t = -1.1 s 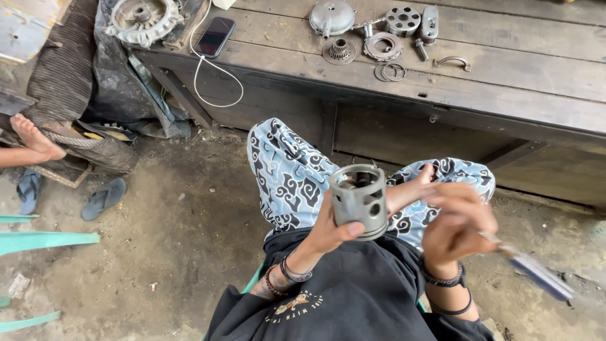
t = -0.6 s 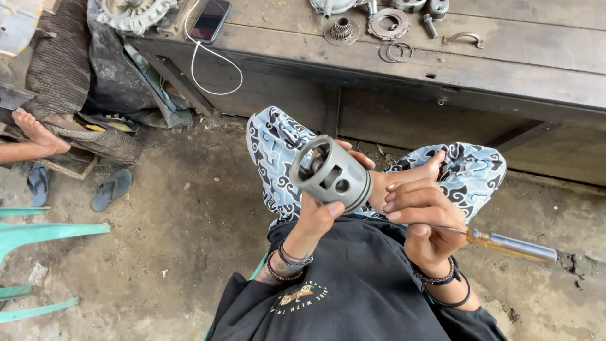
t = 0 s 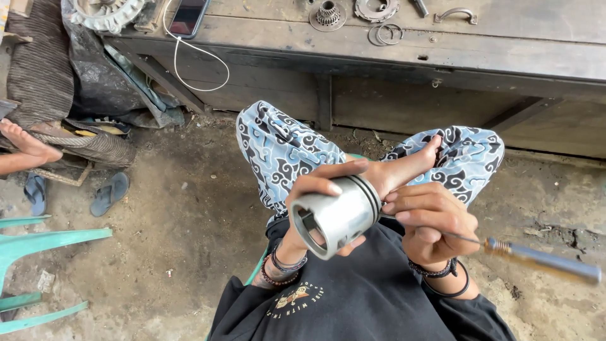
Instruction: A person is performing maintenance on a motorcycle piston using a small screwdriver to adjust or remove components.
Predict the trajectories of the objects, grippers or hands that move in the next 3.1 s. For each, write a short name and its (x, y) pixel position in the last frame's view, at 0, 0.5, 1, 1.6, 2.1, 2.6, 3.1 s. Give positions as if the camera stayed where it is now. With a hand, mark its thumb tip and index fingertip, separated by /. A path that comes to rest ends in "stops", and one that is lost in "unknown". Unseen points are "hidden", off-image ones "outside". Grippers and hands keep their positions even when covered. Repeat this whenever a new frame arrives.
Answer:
silver metal piston: (335, 216) (349, 227) (349, 233) (340, 230) (366, 223) (334, 189) (385, 173)
screwdriver with blue and amber handle: (502, 248) (443, 289) (456, 290) (482, 285) (537, 226) (468, 174) (495, 178)
left hand: (365, 242)/(337, 193) (378, 258)/(354, 207) (381, 257)/(337, 214) (364, 255)/(333, 207) (366, 257)/(349, 219) (300, 182)/(326, 152) (360, 158)/(389, 151)
right hand: (424, 240)/(395, 217) (406, 278)/(393, 242) (422, 274)/(407, 244) (417, 257)/(398, 233) (467, 232)/(422, 225) (410, 189)/(384, 198) (450, 166)/(415, 160)

